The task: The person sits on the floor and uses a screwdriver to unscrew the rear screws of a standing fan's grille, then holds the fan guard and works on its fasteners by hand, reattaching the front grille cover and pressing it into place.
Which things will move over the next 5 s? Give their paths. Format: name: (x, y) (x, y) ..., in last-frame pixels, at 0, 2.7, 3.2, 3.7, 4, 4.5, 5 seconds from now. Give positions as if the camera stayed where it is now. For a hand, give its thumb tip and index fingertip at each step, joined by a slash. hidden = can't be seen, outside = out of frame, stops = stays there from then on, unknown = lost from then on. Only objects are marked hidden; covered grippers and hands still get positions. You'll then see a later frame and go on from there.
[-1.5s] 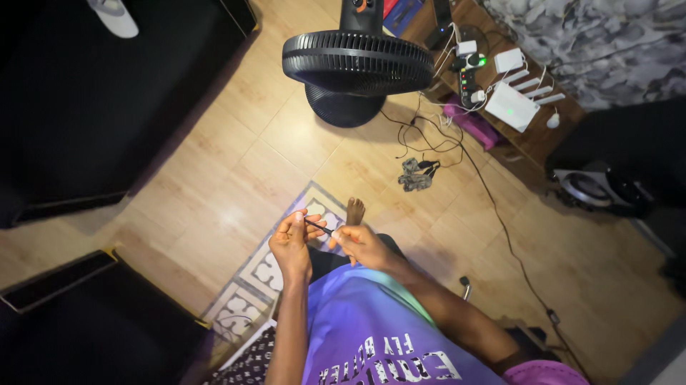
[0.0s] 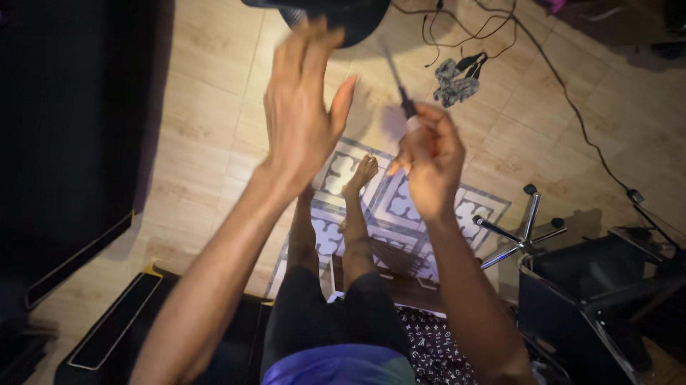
red and black screwdriver: (408, 108) (377, 21) (378, 20) (374, 18) (373, 17) (368, 18) (366, 17)
right hand: (414, 125)/(411, 111) (392, 29)/(366, 41) (369, 31)/(376, 32) (385, 30)/(365, 35) (368, 30)/(377, 25) (377, 27)/(359, 38) (365, 24)/(361, 28)

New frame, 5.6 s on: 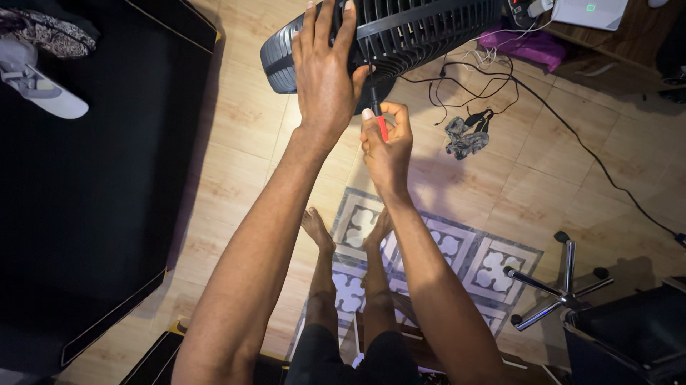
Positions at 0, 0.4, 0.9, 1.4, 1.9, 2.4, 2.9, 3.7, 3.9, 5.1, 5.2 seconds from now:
right hand: (366, 115)/(372, 114) (386, 106)/(369, 113) (387, 105)/(366, 113) (368, 112)/(369, 114) (372, 112)/(367, 113) (386, 107)/(368, 117) (388, 107)/(368, 114) (380, 108)/(366, 116) (370, 111)/(369, 115) stops

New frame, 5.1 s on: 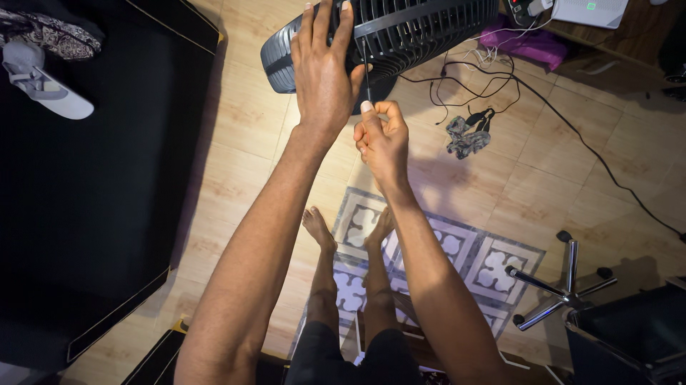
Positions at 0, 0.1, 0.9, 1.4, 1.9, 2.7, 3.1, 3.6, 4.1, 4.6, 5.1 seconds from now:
right hand: (366, 105)/(366, 115) (365, 105)/(365, 113) (380, 101)/(360, 114) (371, 103)/(363, 113) (366, 104)/(365, 114) (376, 103)/(361, 113) (364, 106)/(369, 113) (366, 107)/(370, 114) (365, 108)/(370, 114) (366, 107)/(369, 113) (373, 104)/(379, 107)

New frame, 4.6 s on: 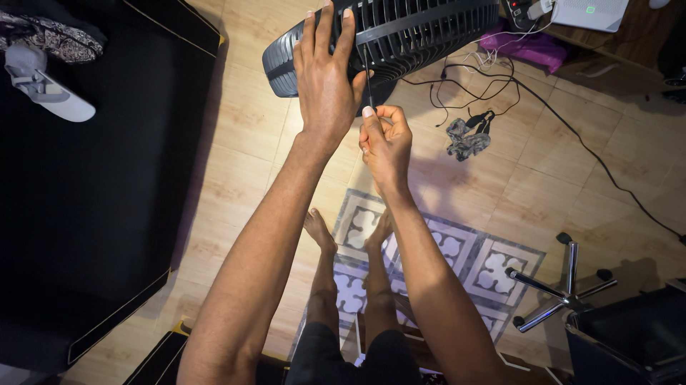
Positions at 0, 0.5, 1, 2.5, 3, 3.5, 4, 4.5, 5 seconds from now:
red and black screwdriver: (371, 104) (375, 100) (374, 105) (370, 135) (340, 215) (274, 331) outside outside outside
left hand: (363, 74)/(347, 13) (361, 74)/(346, 14) (360, 76)/(352, 56) (338, 78)/(354, 89) (301, 178)/(308, 175) (261, 348)/(261, 334) outside outside outside
right hand: (366, 110)/(370, 116) (373, 107)/(379, 110) (380, 105)/(374, 121) (369, 144)/(376, 146) (346, 224)/(349, 221) (275, 346)/(270, 337) outside outside outside

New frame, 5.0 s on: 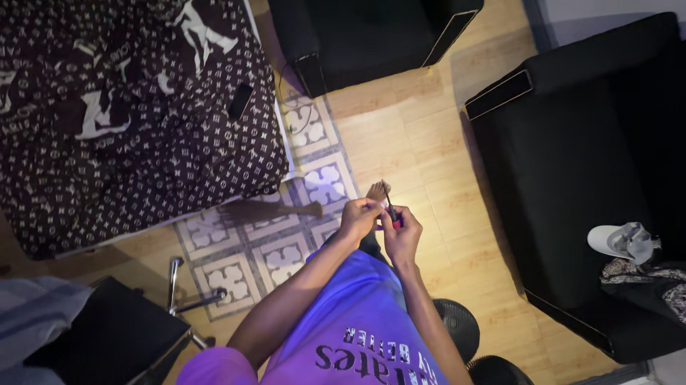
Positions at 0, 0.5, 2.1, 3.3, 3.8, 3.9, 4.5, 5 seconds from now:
red and black screwdriver: (392, 212) (376, 213) (323, 167) (326, 165) (333, 149) (334, 149) (389, 174) (460, 288)
smartphone: (239, 102) (239, 102) hidden (251, 125) stops
left hand: (385, 203)/(384, 209) (362, 205)/(364, 210) unknown
right hand: (384, 209)/(386, 209) (364, 215)/(367, 211) (317, 168)/(320, 167) (319, 166)/(323, 167) (324, 150)/(328, 152) (325, 150)/(329, 153) (383, 173)/(383, 172) (457, 280)/(461, 282)

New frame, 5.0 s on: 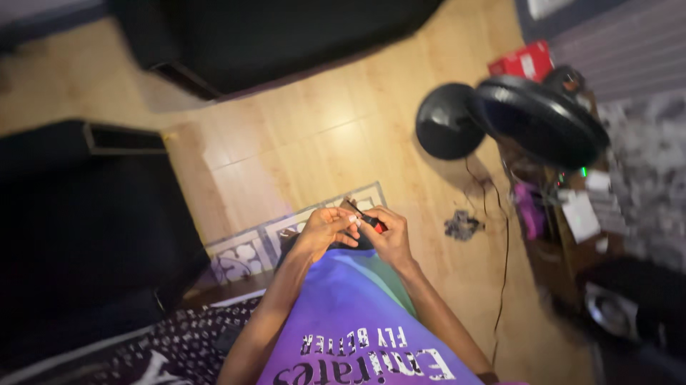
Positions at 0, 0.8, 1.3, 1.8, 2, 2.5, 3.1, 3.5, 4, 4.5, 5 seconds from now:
red and black screwdriver: (367, 218) (397, 214) (412, 264) (485, 332) (508, 336) (580, 323) outside outside outside outside (678, 324)
left hand: (352, 217)/(358, 220) (394, 199)/(388, 204) (413, 246)/(406, 250) (476, 310)/(470, 311) (498, 315)/(491, 316) (577, 304)/(572, 306) (655, 308)/(647, 308) outside/(681, 344) outside outside (673, 330)/(666, 327)
right hand: (359, 222)/(361, 216) (393, 208)/(394, 207) (412, 256)/(412, 255) (485, 325)/(486, 324) (508, 330)/(508, 331) (581, 317)/(580, 318) outside outside outside outside (678, 315)/(673, 310)

